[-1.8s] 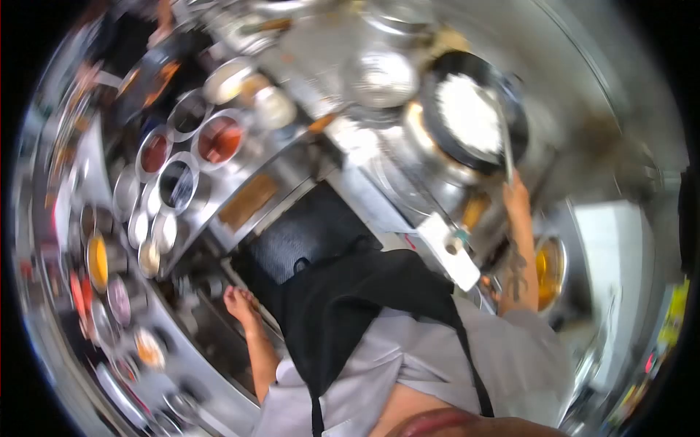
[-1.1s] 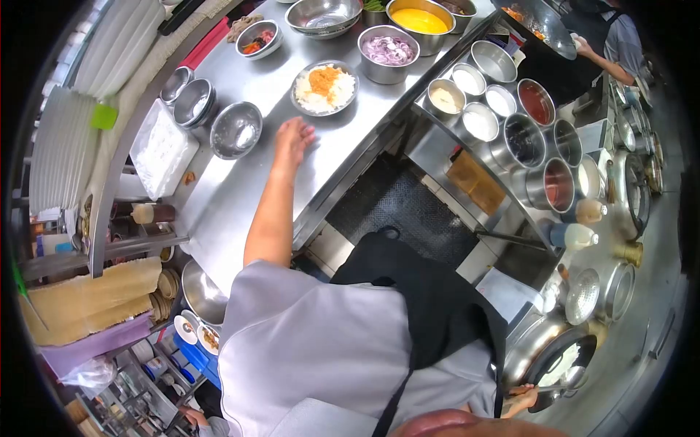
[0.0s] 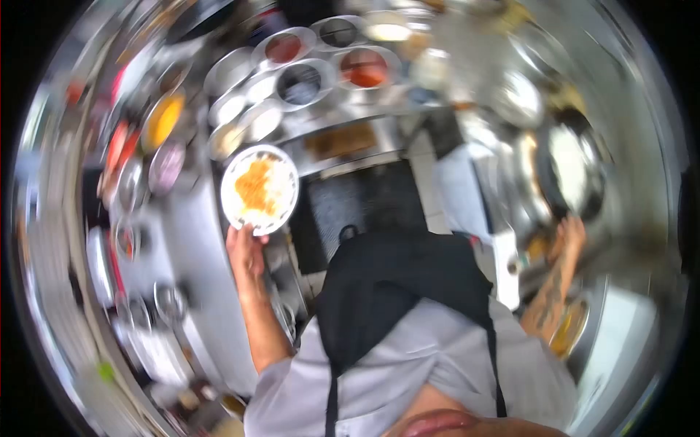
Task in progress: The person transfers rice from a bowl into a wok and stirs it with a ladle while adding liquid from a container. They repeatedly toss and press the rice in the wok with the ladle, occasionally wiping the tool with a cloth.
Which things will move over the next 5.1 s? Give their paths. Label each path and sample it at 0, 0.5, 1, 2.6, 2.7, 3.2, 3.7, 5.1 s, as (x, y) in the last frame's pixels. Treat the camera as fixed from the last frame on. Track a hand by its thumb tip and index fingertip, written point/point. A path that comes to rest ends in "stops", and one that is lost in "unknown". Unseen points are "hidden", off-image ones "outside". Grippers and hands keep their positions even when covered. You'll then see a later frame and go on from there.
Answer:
small steel bowl: (260, 189) (526, 117) (592, 146) (312, 50) (244, 99) (203, 293) hidden hidden
long steel ladle with wooden handle: (588, 194) (593, 203) (595, 224) (590, 207) (578, 198) (585, 193) (604, 201) (590, 195)
small white cloth: (477, 131) (477, 131) (477, 131) (477, 131) (477, 131) (477, 131) (477, 131) (499, 121)
left hand: (249, 223)/(246, 212) (504, 112)/(504, 108) (584, 141)/(586, 142) (295, 91)/(300, 91) (240, 132)/(246, 131) (217, 283)/(214, 294) (291, 196)/(293, 198) (508, 120)/(510, 117)
right hand: (571, 215)/(572, 213) (575, 236)/(577, 232) (581, 246)/(581, 246) (581, 240)/(589, 234) (569, 239)/(577, 231) (581, 226)/(580, 225) (596, 240)/(594, 239) (580, 223)/(581, 223)

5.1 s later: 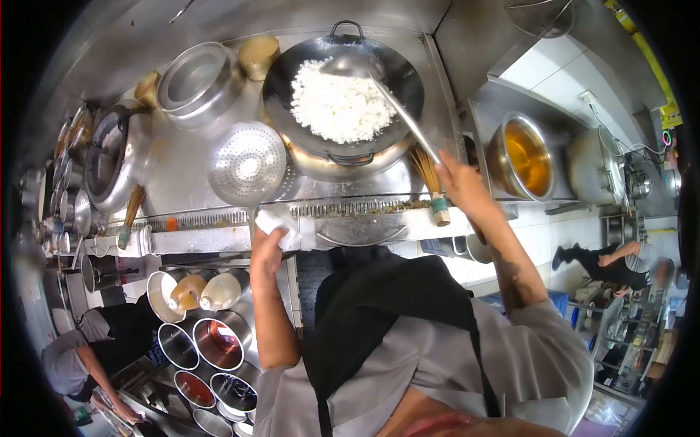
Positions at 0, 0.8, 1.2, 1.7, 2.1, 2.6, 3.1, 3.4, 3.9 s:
long steel ladle with wooden handle: (402, 114) (407, 166) stops
small white cloth: (280, 226) (337, 160) (344, 168) (356, 172) stops
left hand: (282, 225)/(276, 207) (344, 149)/(343, 151) (345, 156)/(350, 158) (357, 161)/(363, 164) stops
right hand: (436, 164)/(436, 153) (467, 245)/(463, 252) (421, 241)/(418, 242) (407, 237)/(404, 239) stops

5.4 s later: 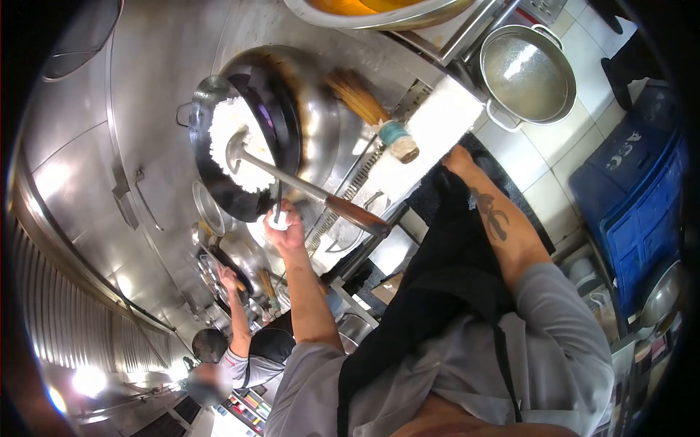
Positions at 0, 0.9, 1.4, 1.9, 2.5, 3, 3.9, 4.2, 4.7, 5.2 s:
black wok: (236, 146) (234, 148) (221, 170) (218, 187) (219, 189) (222, 184) (223, 182) (222, 184) (241, 204) (231, 205)
long steel ladle with wooden handle: (291, 180) (291, 180) (279, 166) (254, 161) (240, 166) (254, 153) (158, 152) (266, 145) (251, 165) (252, 157)
small white cloth: (277, 220) (273, 222) (270, 213) (269, 212) (267, 215) (271, 212) (270, 209) (269, 210) (319, 258) (300, 249)
left hand: (268, 214)/(275, 205) (265, 213)/(273, 207) (266, 204)/(268, 202) (262, 204)/(265, 202) (258, 207)/(264, 203) (267, 205)/(267, 203) (265, 202)/(267, 200) (263, 203)/(266, 201) (310, 245)/(314, 235) (296, 241)/(299, 238)
right hand: (440, 154)/(442, 155) (456, 172)/(463, 174) (305, 231)/(298, 215) (273, 238)/(284, 227) (244, 230)/(250, 217) (261, 209)/(257, 184) (178, 250)/(175, 212) (268, 186)/(259, 167) (239, 224)/(229, 201) (250, 208)/(237, 190)

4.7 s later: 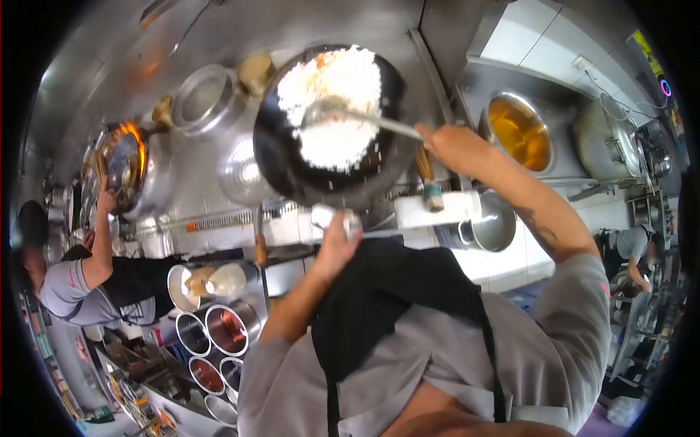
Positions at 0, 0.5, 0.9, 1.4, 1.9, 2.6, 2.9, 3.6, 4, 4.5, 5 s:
black wok: (331, 127) (333, 119) (325, 97) (319, 117) (334, 116) (330, 118) (328, 115) (321, 95) (320, 96) (335, 119) (331, 110)
long steel ladle with wooden handle: (381, 122) (375, 118) (389, 35) (380, 117) (378, 120) (379, 123) (383, 130) (377, 123) (367, 123) (381, 113) (383, 117)
small white cloth: (336, 220) (334, 200) (313, 153) (321, 173) (321, 170) (330, 191) (314, 168) (317, 151) (316, 152) (336, 202) (327, 175)
left hand: (345, 204)/(351, 200) (341, 191)/(344, 192) (320, 145)/(320, 147) (332, 162)/(332, 160) (326, 154)/(334, 158) (333, 181)/(338, 181) (325, 166)/(329, 166) (326, 148)/(326, 149) (326, 146)/(325, 146) (345, 195)/(347, 193) (334, 168)/(338, 168)
right hand: (429, 146)/(424, 130) (422, 146)/(415, 130) (416, 88)/(420, 74) (427, 135)/(418, 118) (438, 136)/(434, 135) (439, 162)/(433, 141) (445, 161)/(438, 144) (395, 139)/(391, 143) (396, 152)/(397, 138) (434, 142)/(427, 126) (434, 151)/(428, 135)

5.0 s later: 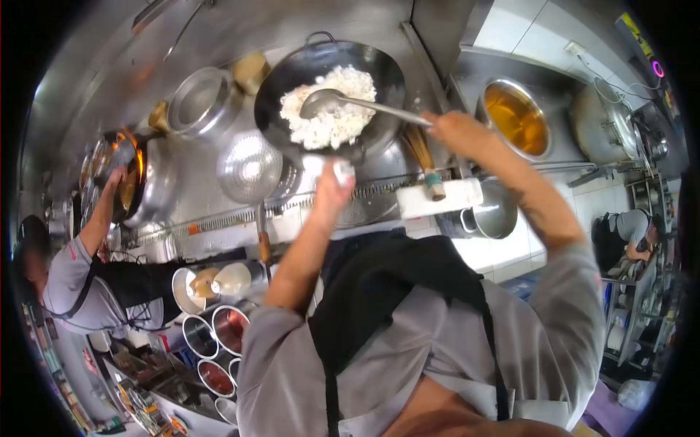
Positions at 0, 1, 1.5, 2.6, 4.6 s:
black wok: (329, 103) (315, 94) (315, 94) (315, 94) (313, 112)
long steel ladle with wooden handle: (381, 108) (338, 22) (303, 54) (318, 59) (334, 59)
small white cloth: (328, 167) (338, 213) (364, 209) (294, 234) (310, 160)
left hand: (334, 160)/(338, 160) (315, 226)/(310, 191) (309, 210)/(302, 183) (275, 227)/(300, 224) (323, 147)/(326, 148)
right hand: (434, 137)/(427, 122) outside outside (312, 2)/(320, 13) outside

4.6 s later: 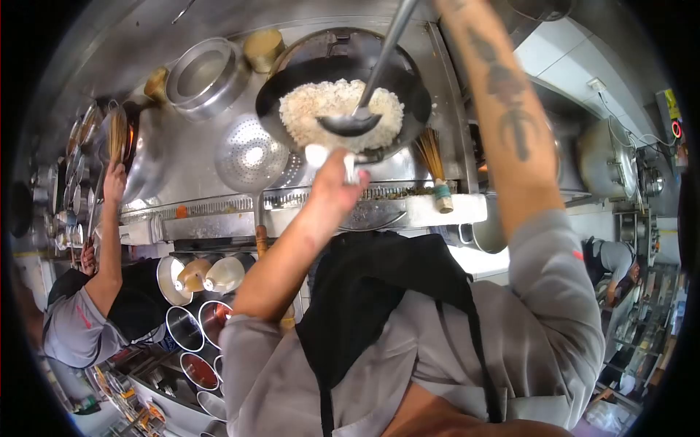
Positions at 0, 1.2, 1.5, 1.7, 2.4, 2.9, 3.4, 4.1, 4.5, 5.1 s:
black wok: (343, 109) (337, 81) (337, 81) (336, 81) (340, 79) (344, 104) (344, 112) (335, 78) (332, 78) (330, 81)
long steel ladle with wooden handle: (384, 57) (343, 37) (324, 35) (337, 46) (367, 37) (382, 61) (376, 59) (361, 37) (339, 43) (312, 45)
small white cloth: (331, 162) (334, 142) (334, 142) (333, 141) (333, 143) (333, 156) (328, 172) (331, 141) stops
left hand: (348, 149)/(350, 151) (344, 136)/(344, 138) (344, 138)/(344, 139) (345, 136)/(345, 137) (344, 135)/(345, 138) (347, 147)/(350, 147) (346, 162)/(350, 161) (342, 138)/(342, 140) (338, 136)/(339, 138) (337, 135)/(340, 137)
right hand: outside outside outside (308, 11)/(318, 20) outside outside outside outside (329, 3)/(332, 11) (289, 6)/(302, 13)

